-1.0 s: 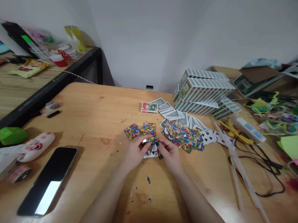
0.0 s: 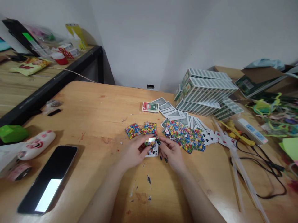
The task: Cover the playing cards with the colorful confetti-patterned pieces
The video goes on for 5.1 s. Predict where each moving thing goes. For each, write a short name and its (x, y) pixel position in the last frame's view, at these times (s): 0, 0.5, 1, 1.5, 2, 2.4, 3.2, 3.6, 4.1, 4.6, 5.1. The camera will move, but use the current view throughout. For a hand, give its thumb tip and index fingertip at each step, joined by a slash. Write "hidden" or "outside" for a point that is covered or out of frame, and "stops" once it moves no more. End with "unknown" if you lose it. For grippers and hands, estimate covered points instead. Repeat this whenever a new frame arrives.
playing card with confetti-patterned back: (152, 147) (152, 149) (153, 151) (155, 149) (153, 146) (158, 147) (158, 145) (158, 145) stops
left hand: (150, 147)/(154, 136) (147, 140)/(152, 137) (151, 141)/(154, 139) (148, 140)/(153, 136) (150, 141)/(152, 139) (155, 147)/(158, 144) (153, 150)/(159, 143) (152, 152)/(159, 141) (152, 151)/(158, 136) (151, 153)/(158, 135) (153, 147)/(155, 133)
right hand: (160, 142)/(156, 139) (160, 142)/(157, 139) (158, 143)/(157, 140) (161, 143)/(161, 141) (159, 146)/(159, 139) (162, 145)/(158, 144) (164, 144)/(160, 142) (164, 144)/(161, 142) (165, 144)/(161, 141) (165, 143)/(161, 141) (168, 141)/(165, 138)

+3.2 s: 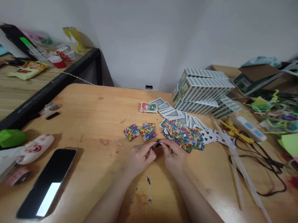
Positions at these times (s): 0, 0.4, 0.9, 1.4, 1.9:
left hand: (152, 150)/(157, 143) (150, 152)/(158, 142) (151, 152)/(156, 136) (150, 154)/(156, 136) (152, 148)/(154, 134)
right hand: (163, 144)/(159, 143) (163, 144)/(159, 142) (164, 144)/(160, 141) (164, 144)/(160, 141) (166, 141)/(164, 138)

